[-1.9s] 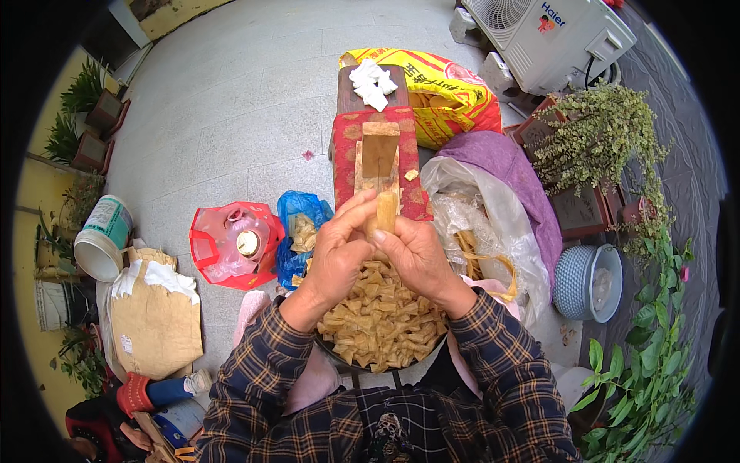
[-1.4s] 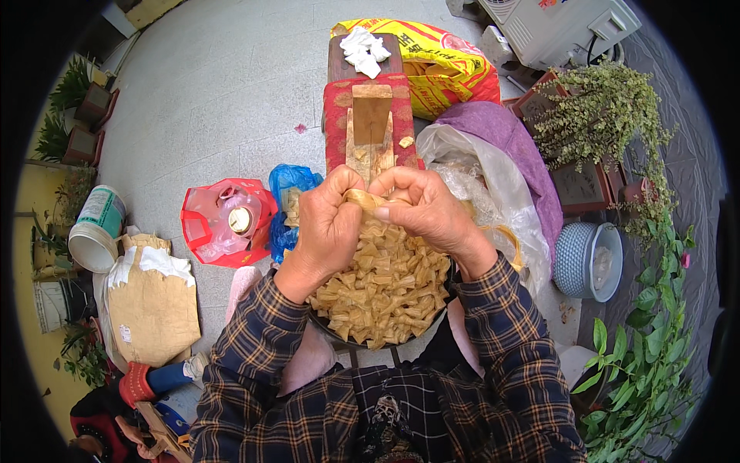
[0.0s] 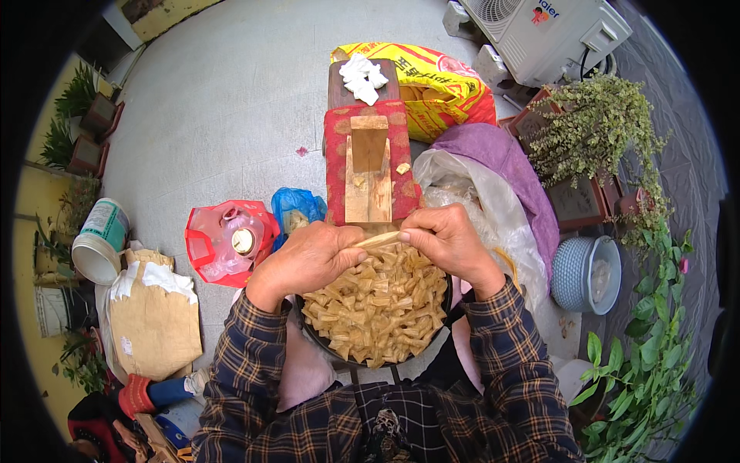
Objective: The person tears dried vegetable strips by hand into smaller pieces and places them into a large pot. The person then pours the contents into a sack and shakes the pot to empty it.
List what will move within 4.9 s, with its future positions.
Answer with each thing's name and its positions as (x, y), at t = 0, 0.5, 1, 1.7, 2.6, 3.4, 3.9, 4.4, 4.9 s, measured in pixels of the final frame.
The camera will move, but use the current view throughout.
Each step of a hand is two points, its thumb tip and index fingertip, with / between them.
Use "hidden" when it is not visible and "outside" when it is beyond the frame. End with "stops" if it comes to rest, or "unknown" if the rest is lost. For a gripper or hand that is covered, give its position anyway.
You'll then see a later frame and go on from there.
long tan dried strip: (377, 240) (370, 181) (340, 218) (376, 214) (372, 227) (378, 240) (371, 173) (359, 216) (352, 243)
left hand: (368, 254)/(353, 247) (354, 189)/(343, 187) (320, 187)/(352, 201) (360, 233)/(377, 206) (371, 238)/(352, 238) (370, 244)/(348, 224) (359, 182)/(349, 179) (355, 202)/(378, 213) (296, 241)/(319, 225)
right hand: (403, 234)/(406, 234) (389, 178)/(398, 182) (358, 223)/(350, 239) (373, 225)/(380, 237) (383, 232)/(373, 238) (395, 241)/(399, 240) (393, 171)/(397, 176) (364, 215)/(358, 233) (375, 244)/(373, 266)

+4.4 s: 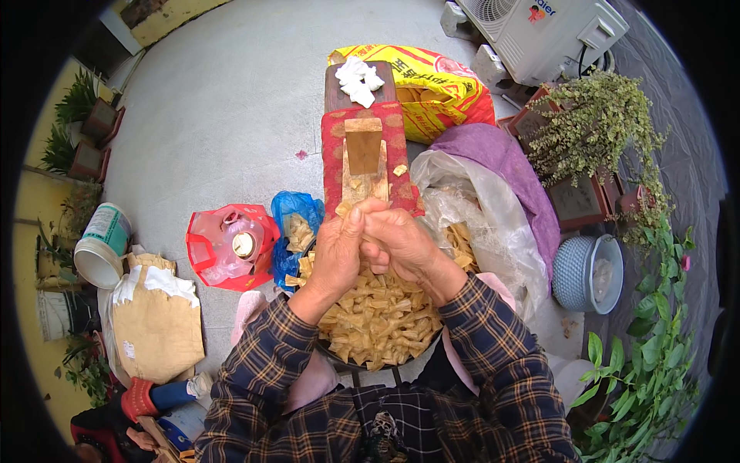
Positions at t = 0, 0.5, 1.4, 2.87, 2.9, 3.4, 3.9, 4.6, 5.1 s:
long tan dried strip: (356, 220) (346, 247) (371, 239) (374, 242) (372, 244) (369, 194) (398, 190) (433, 148) (321, 224)
left hand: (351, 206)/(375, 217) (290, 246)/(314, 230) (359, 238)/(358, 234) (363, 250)/(349, 255) (365, 253)/(355, 247) (353, 200)/(340, 200) (343, 206)/(332, 204) (377, 273)/(384, 213) (221, 170)/(257, 184)
right hand: (361, 219)/(355, 236) (370, 248)/(370, 270) (375, 229)/(380, 248) (398, 242)/(404, 246) (395, 243)/(401, 247) (396, 197)/(403, 200) (410, 187)/(418, 192) (472, 166)/(456, 181) (348, 230)/(348, 245)

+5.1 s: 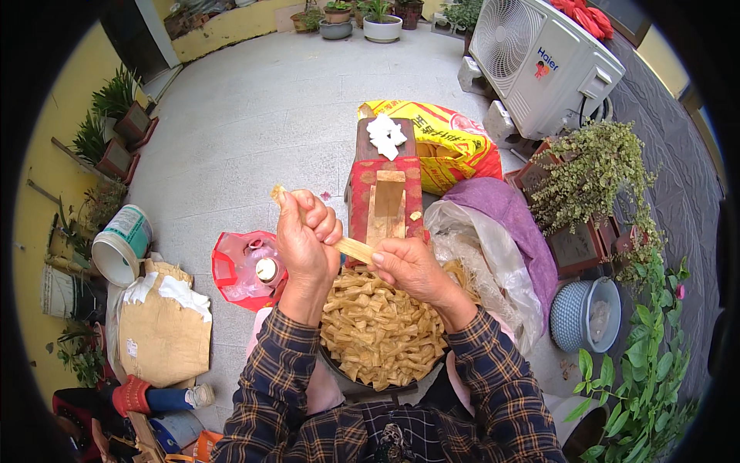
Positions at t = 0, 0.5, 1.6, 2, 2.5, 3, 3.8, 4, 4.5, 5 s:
long tan dried strip: (353, 248) (388, 243) (388, 259) (392, 267) (391, 281) (380, 222) (356, 257) (390, 265) (388, 274) (390, 265)
left hand: (277, 193)/(306, 209) (380, 260)/(393, 238) (384, 271)/(373, 273) (369, 266)/(352, 278) (387, 293)/(381, 286) (374, 230)/(368, 227) (280, 219)/(310, 225) (389, 258)/(397, 233) (372, 266)/(377, 265) (373, 260)/(368, 262)
right hand: (373, 255)/(371, 268) (387, 257)/(388, 258) (396, 266)/(390, 261) (419, 264)/(420, 265) (404, 280)/(409, 281) (400, 222)/(403, 225) (388, 273)/(383, 277) (379, 270)/(380, 255) (394, 264)/(404, 275) (407, 268)/(396, 264)

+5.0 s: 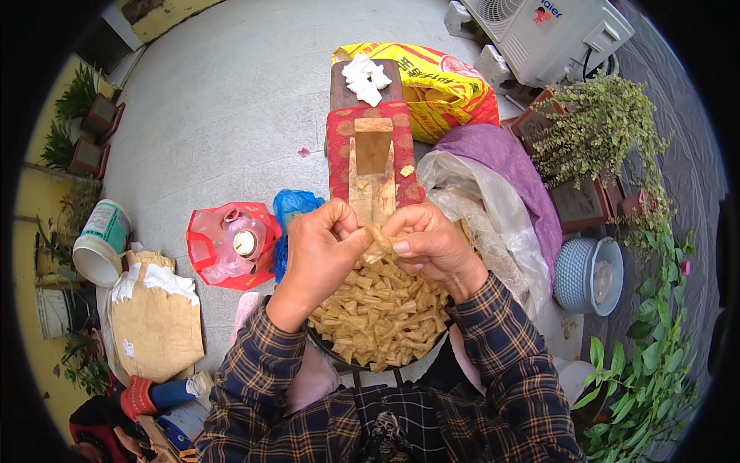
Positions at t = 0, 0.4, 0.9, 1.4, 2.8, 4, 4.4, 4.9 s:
long tan dried strip: (378, 240) (369, 229) (374, 243) (371, 183) (381, 207) (375, 232) (381, 239) (375, 235)
left hand: (358, 233)/(351, 237) (374, 245)/(358, 258) (357, 241)/(344, 237) (360, 193)/(349, 191) (362, 241)/(380, 217) (378, 243)/(358, 251) (346, 237)/(327, 270) (366, 248)/(357, 243)
right hand: (400, 245)/(386, 239) (382, 237)/(373, 229) (399, 239)/(402, 246) (393, 179)/(395, 186) (375, 232)/(374, 233) (389, 231)/(377, 228) (414, 232)/(418, 238) (398, 228)/(406, 236)

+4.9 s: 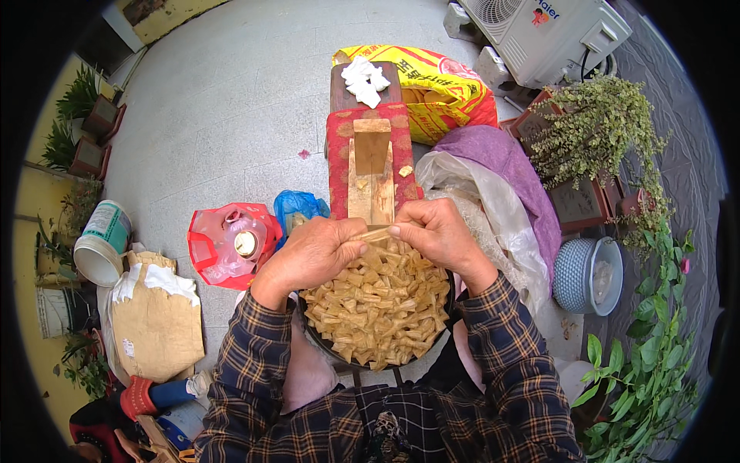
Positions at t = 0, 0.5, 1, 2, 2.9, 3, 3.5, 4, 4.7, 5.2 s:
long tan dried strip: (375, 234) (389, 194) (346, 226) (375, 237) (370, 226) (380, 241) (372, 240) (377, 196) (370, 223) (362, 218)
left hand: (366, 246)/(357, 241) (360, 208)/(353, 203) (318, 184)/(350, 219) (363, 237)/(361, 232) (373, 243)/(357, 255) (371, 242)/(352, 263) (367, 255)/(347, 219) (364, 206)/(357, 201) (358, 200)/(386, 204) (316, 222)/(338, 193)
right hand: (397, 227)/(406, 234) (401, 183)/(412, 190) (361, 231)/(353, 228) (385, 226)/(382, 252) (388, 228)/(380, 227) (390, 233)/(385, 235) (402, 237)/(406, 243) (402, 189)/(407, 199) (363, 209)/(358, 226) (374, 242)/(356, 223)

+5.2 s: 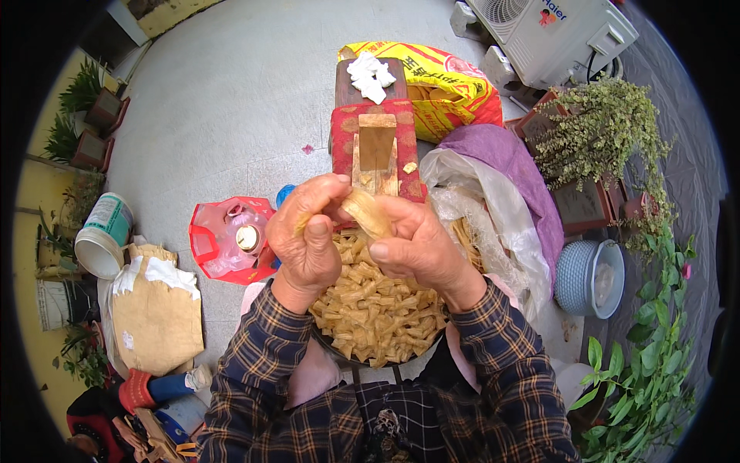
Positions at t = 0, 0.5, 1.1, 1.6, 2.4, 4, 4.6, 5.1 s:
long tan dried strip: (364, 213) (380, 222) (378, 226) (387, 222) (386, 228) (375, 201) (376, 223) (373, 216)
left hand: (318, 216)/(340, 187) (364, 221)/(365, 215) (356, 216)/(351, 221) (373, 221)/(354, 250) (371, 242)/(359, 237) (372, 222)/(378, 206) (357, 221)/(356, 225) (376, 230)/(358, 245)
right hand: (377, 238)/(359, 218) (384, 211)/(381, 239) (392, 238)/(384, 232) (394, 220)/(388, 222) (412, 221)/(415, 226) (377, 214)/(379, 222) (378, 230)/(375, 224) (383, 221)/(376, 221)

